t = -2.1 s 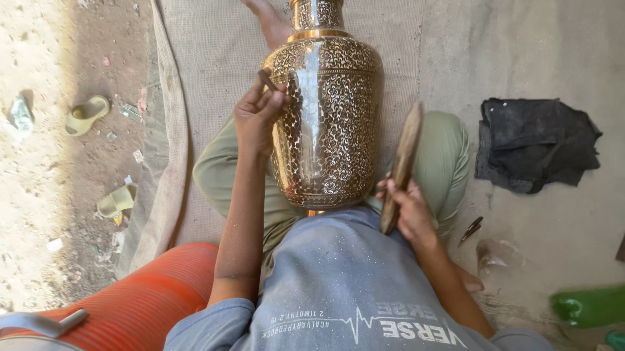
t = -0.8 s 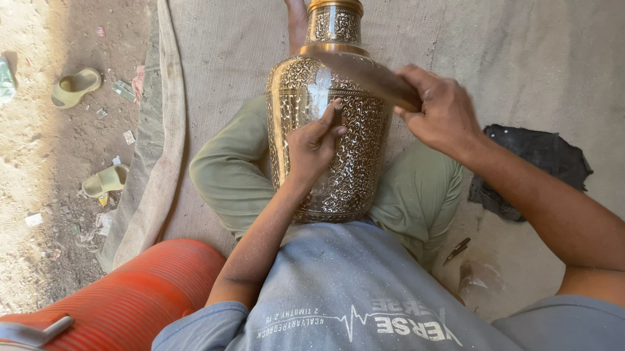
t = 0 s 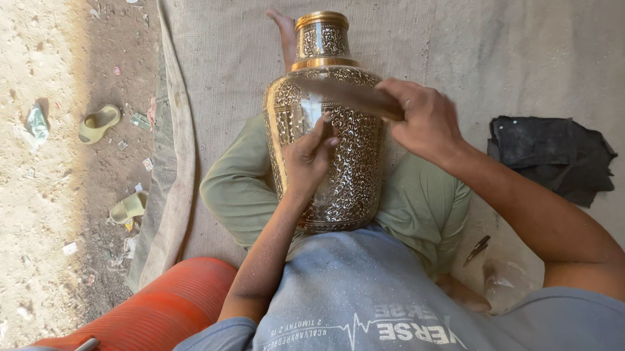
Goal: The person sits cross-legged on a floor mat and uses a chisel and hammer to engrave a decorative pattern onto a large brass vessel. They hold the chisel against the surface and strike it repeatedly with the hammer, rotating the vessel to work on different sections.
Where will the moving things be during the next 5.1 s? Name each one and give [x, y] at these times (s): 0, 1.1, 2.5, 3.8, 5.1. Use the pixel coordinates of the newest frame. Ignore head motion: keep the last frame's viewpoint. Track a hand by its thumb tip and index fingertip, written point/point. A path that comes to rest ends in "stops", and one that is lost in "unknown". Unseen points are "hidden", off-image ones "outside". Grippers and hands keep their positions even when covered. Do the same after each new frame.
wooden mallet stick: [359, 98] [369, 109] [357, 102] [371, 109] [389, 82]
left hand: [335, 139]/[328, 112] [334, 138]/[330, 114] [338, 141]/[331, 120] [332, 146]/[326, 125] [335, 141]/[329, 116]
right hand: [385, 113]/[380, 94] [393, 114]/[389, 113] [387, 117]/[378, 102] [386, 127]/[380, 114] [390, 118]/[381, 99]

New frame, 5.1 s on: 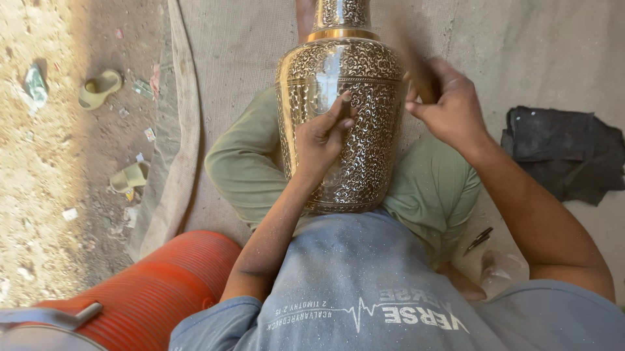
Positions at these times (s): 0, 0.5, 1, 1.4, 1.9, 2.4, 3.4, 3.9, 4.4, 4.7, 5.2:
wooden mallet stick: [414, 60] [396, 88] [394, 72] [387, 81] [410, 43] [390, 108] [384, 98] [390, 92] [374, 91] [381, 54] [373, 104]
small metal chisel: [347, 102] [346, 108] [346, 109] [347, 109] [344, 109] [340, 121] [345, 116] [339, 117] [337, 117] [337, 119] [333, 126]
left hand: [350, 121]/[347, 92] [351, 127]/[346, 101] [351, 126]/[347, 101] [351, 124]/[349, 102] [350, 125]/[347, 99] [345, 129]/[345, 106] [349, 124]/[351, 99] [347, 132]/[340, 108] [345, 131]/[338, 107] [342, 133]/[337, 109] [340, 135]/[336, 114]
right hand: [411, 100]/[404, 78] [424, 104]/[418, 81] [403, 104]/[395, 79] [403, 104]/[397, 84] [402, 106]/[402, 78] [404, 114]/[400, 95] [404, 106]/[401, 82] [421, 108]/[411, 83] [400, 102]/[386, 76] [399, 104]/[387, 70] [397, 107]/[383, 90]

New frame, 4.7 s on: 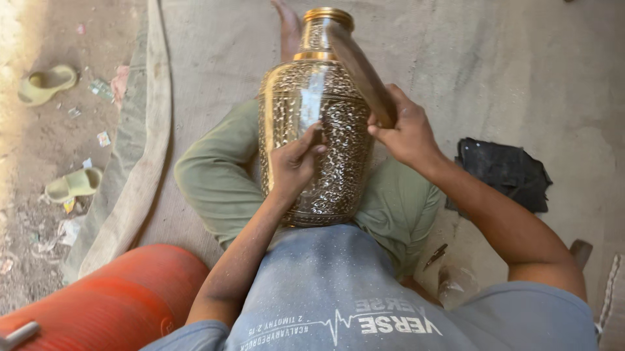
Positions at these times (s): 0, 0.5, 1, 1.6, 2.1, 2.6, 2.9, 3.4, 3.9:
wooden mallet stick: [363, 76] [353, 122] [353, 113] [360, 126] [375, 101] [355, 112] [357, 104] [362, 118] [341, 76]
left hand: [322, 146]/[319, 123] [319, 149]/[317, 128] [318, 147]/[317, 126] [318, 147]/[318, 126] [328, 143]/[328, 117] [330, 138]/[332, 117] [322, 140]/[319, 114] [322, 151]/[319, 127] [324, 147]/[317, 124]
right hand: [376, 123]/[368, 91] [374, 126]/[363, 110] [373, 130]/[369, 118] [382, 137]/[376, 128] [377, 121]/[367, 103] [379, 118]/[376, 97] [384, 130]/[382, 110] [383, 138]/[387, 116] [363, 120]/[351, 96]

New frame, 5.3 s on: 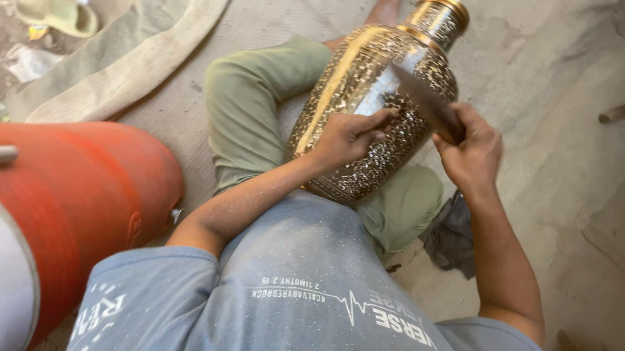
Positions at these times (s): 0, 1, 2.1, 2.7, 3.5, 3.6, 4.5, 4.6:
wooden mallet stick: [430, 104] [507, 92] [430, 83] [443, 82] [436, 92] [419, 127] [422, 119] [443, 82]
small metal chisel: [389, 116] [396, 115] [373, 123] [372, 126] [375, 128] [372, 132] [375, 127] [372, 127]
left hand: [383, 132]/[395, 114] [386, 125]/[403, 104] [374, 136]/[379, 111] [375, 139]/[380, 114] [373, 139]/[381, 117] [374, 139]/[383, 119] [376, 138]/[383, 113] [374, 138]/[381, 113]
right hand: [431, 132]/[438, 111] [447, 117]/[474, 92] [442, 116]/[439, 98] [445, 124]/[434, 108] [449, 137]/[437, 122] [449, 140]/[438, 122] [437, 122]/[435, 105] [446, 127]/[441, 116]

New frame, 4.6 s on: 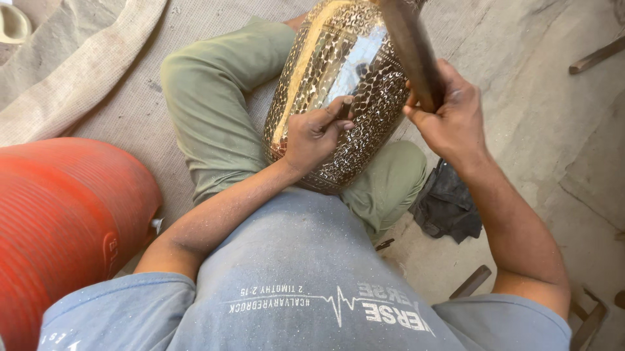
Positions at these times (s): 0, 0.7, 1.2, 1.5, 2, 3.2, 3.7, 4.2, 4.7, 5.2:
wooden mallet stick: [413, 51] [386, 107] [403, 77] [377, 112] [377, 106] [454, 56] [365, 92] [441, 131] [388, 162] [411, 175]
small metal chisel: [345, 107] [343, 122] [344, 117] [341, 124] [347, 118] [350, 113] [350, 115] [343, 109] [362, 155] [364, 156]
left hand: [349, 119]/[352, 92] [344, 129]/[351, 105] [342, 129]/[351, 104] [343, 129]/[351, 106] [347, 131]/[354, 108] [342, 125]/[355, 98] [349, 127]/[354, 102] [345, 124]/[356, 99] [348, 164]/[372, 154] [349, 167]/[374, 155]
right hand: [421, 99]/[414, 88] [410, 107]/[401, 90] [400, 112]/[396, 97] [396, 114]/[393, 101] [400, 121]/[399, 102] [411, 91]/[426, 64] [403, 98]/[396, 84] [390, 163]/[424, 153] [375, 196]/[395, 178] [378, 197]/[398, 183]

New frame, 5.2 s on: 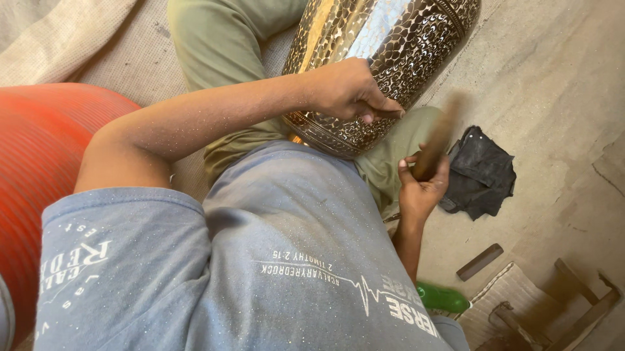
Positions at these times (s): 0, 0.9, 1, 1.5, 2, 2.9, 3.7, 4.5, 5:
wooden mallet stick: [438, 138] [408, 148] [455, 165] [409, 147] [459, 159] [415, 104] [424, 130] [390, 115] [415, 142]
small metal chisel: [390, 114] [389, 118] [391, 119] [387, 119] [388, 117] [395, 80] [366, 83] [375, 82] [382, 81]
left hand: [372, 125]/[401, 113] [371, 128]/[402, 117] [372, 128]/[402, 118] [371, 129]/[398, 117] [370, 127]/[397, 116] [375, 88]/[407, 73] [362, 93]/[376, 83] [370, 90]/[397, 81] [373, 91]/[398, 85]
right hand: [400, 162]/[424, 147] [395, 174]/[424, 161] [395, 175]/[427, 164] [392, 175]/[422, 163] [392, 174]/[421, 158] [398, 145]/[414, 132] [420, 141]/[430, 136] [409, 160]/[421, 149] [415, 165]/[423, 155]

